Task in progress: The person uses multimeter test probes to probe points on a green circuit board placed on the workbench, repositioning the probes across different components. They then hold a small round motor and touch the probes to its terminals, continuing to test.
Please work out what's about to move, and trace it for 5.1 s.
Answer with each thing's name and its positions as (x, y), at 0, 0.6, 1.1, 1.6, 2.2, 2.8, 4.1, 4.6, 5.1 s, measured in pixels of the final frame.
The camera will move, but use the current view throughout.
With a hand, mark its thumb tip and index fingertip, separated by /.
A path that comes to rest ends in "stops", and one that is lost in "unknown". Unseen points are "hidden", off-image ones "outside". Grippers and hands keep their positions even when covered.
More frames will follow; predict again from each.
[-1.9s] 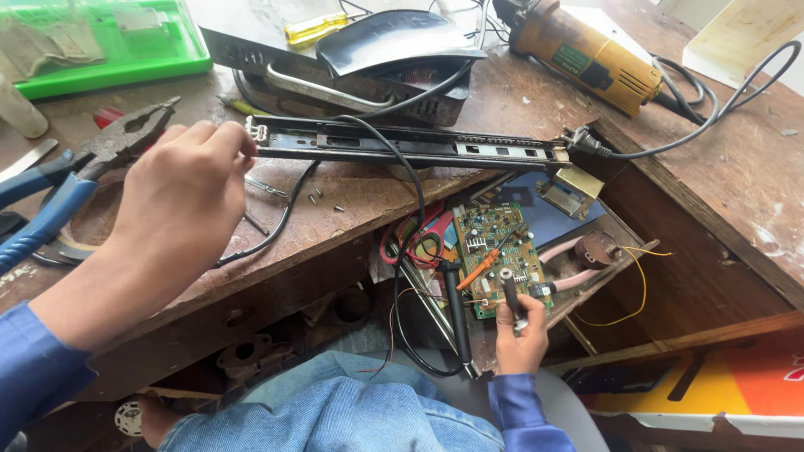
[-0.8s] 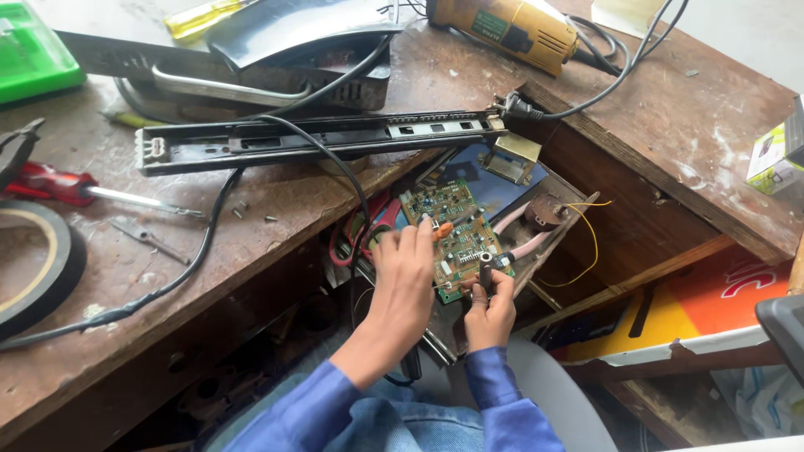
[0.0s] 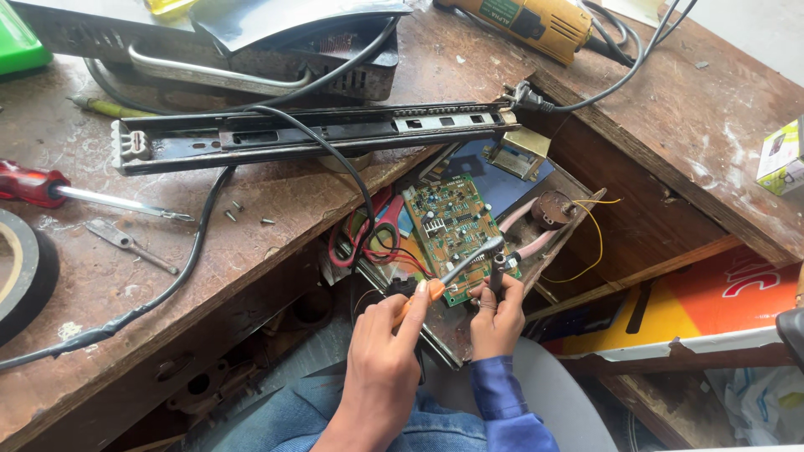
orange and gray toothbrush: (450, 277) (447, 284) (440, 278) (446, 282) (447, 284) (448, 291) (406, 270) (417, 270) (426, 275)
short dark metal tube: (496, 277) (495, 282) (484, 278) (483, 277) (478, 276) (474, 276) (475, 275) (458, 287) (470, 292)
left hand: (400, 335)/(420, 284) (402, 348)/(420, 290) (397, 338)/(409, 286) (402, 335)/(420, 292) (427, 346)/(429, 306) (429, 353)/(436, 318) (399, 327)/(398, 288) (403, 328)/(403, 287) (407, 329)/(411, 290)
right hand: (485, 285)/(489, 277) (485, 294)/(489, 285) (478, 292)/(483, 280) (475, 290)/(480, 274) (471, 289)/(476, 274) (469, 291)/(471, 275) (465, 289)/(467, 281) (449, 284)/(455, 280) (450, 287)/(457, 284)

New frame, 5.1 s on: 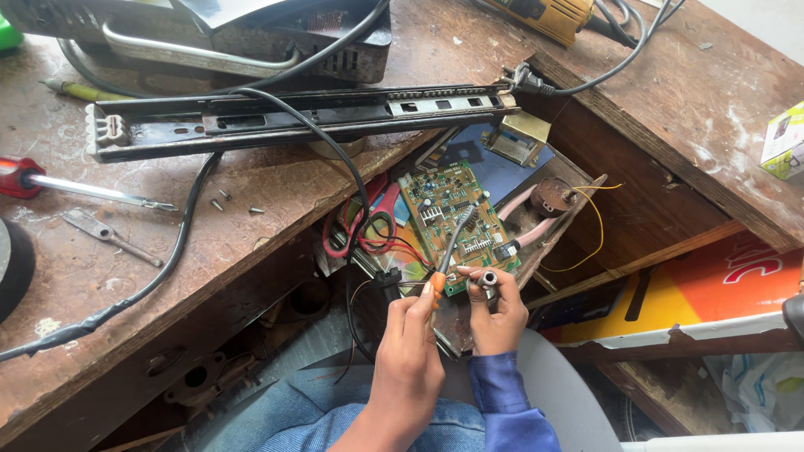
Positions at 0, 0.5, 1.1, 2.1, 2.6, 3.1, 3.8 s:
orange and gray toothbrush: (443, 267) (446, 273) (419, 274) (464, 285) stops
short dark metal tube: (490, 285) (497, 277) (502, 277) (494, 267) (487, 267) stops
left hand: (426, 327)/(431, 285) (419, 332)/(426, 288) (420, 319)/(401, 288) (434, 340)/(448, 288) (431, 337)/(444, 285) (433, 340)/(444, 284) (438, 339)/(446, 284)

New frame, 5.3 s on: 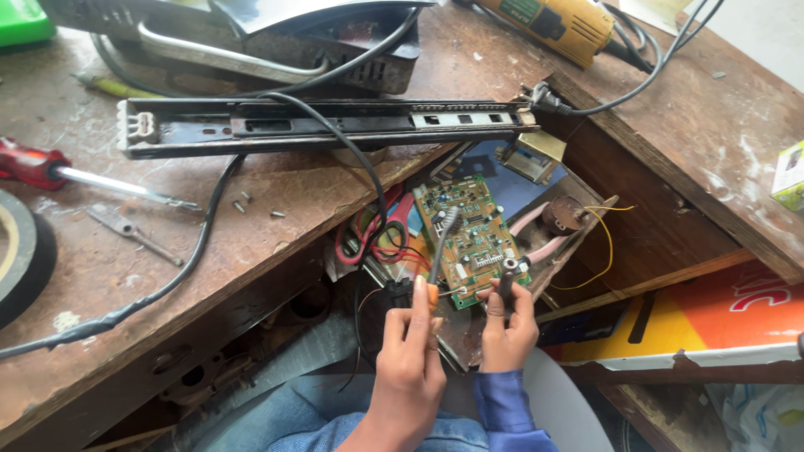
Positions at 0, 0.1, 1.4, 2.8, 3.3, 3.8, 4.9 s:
orange and gray toothbrush: (433, 276) (453, 282) (442, 281) (444, 285) (441, 289) (443, 289) (445, 283)
short dark metal tube: (506, 281) (506, 279) (484, 268) stops
left hand: (431, 333)/(419, 281) (434, 343)/(435, 288) (429, 333)/(426, 285) (427, 338)/(431, 292) (421, 348)/(431, 295) (433, 341)/(433, 295) (427, 337)/(434, 287)

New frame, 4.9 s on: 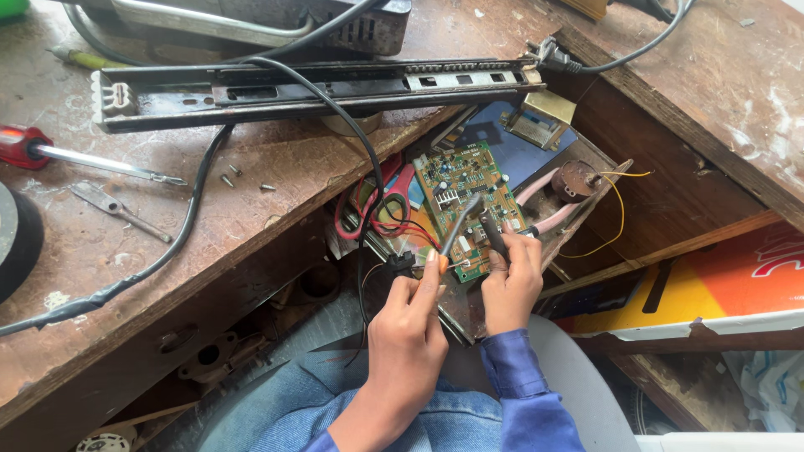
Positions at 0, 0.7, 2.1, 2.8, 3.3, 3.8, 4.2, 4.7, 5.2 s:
orange and gray toothbrush: (447, 247) (451, 252) (430, 240) (431, 247) (433, 250) (429, 246) stops
left hand: (431, 303)/(437, 252) (433, 309)/(439, 256) (412, 279)/(421, 237) (403, 292)/(421, 249) (400, 294)/(423, 248) (396, 293)/(422, 246) (389, 291)/(418, 244) (393, 282)/(414, 242) (394, 281)/(414, 239)

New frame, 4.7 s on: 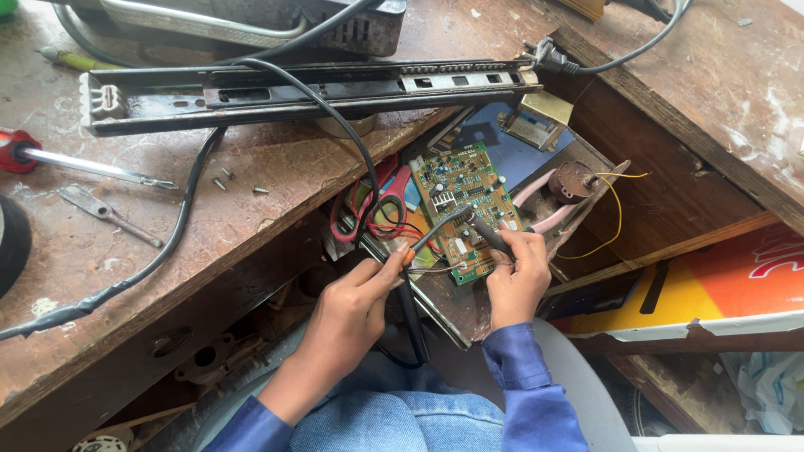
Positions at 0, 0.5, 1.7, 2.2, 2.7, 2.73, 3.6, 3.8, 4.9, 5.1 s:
orange and gray toothbrush: (418, 245) (418, 245) (423, 248) (416, 248) (406, 240) (405, 241) (444, 242) (444, 241) (435, 243) (425, 243)
left hand: (386, 285)/(406, 244) (387, 283)/(406, 241) (390, 296)/(414, 247) (382, 293)/(407, 247) (384, 290)/(394, 241) (388, 289)/(397, 240) (409, 302)/(435, 247) (410, 303)/(436, 247) (398, 303)/(426, 248) (396, 305)/(416, 247)

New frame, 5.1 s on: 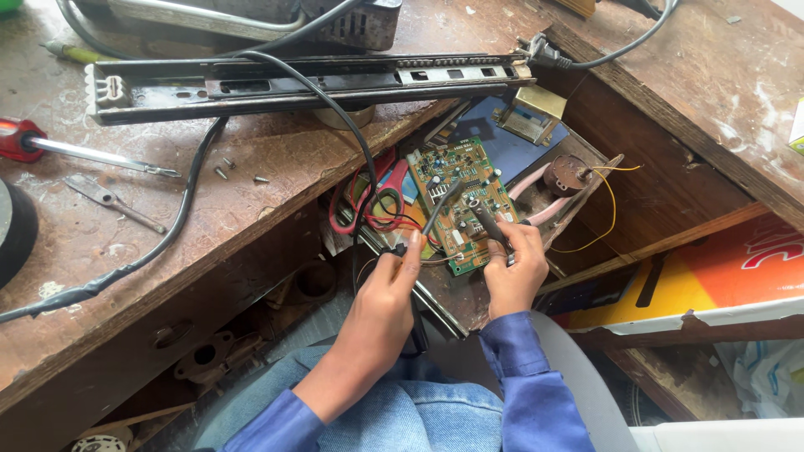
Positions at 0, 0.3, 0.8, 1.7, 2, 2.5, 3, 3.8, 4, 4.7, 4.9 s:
orange and gray toothbrush: (426, 231) (431, 234) (432, 232) (435, 236) (432, 236) (432, 238) (449, 252) (434, 238) stops
left hand: (399, 292)/(417, 235) (397, 292)/(423, 237) (394, 292)/(420, 237) (397, 293)/(424, 240) (393, 291)/(420, 239) (394, 292)/(421, 243) (404, 308)/(436, 256) (401, 291)/(424, 246) (399, 294)/(424, 247) stops

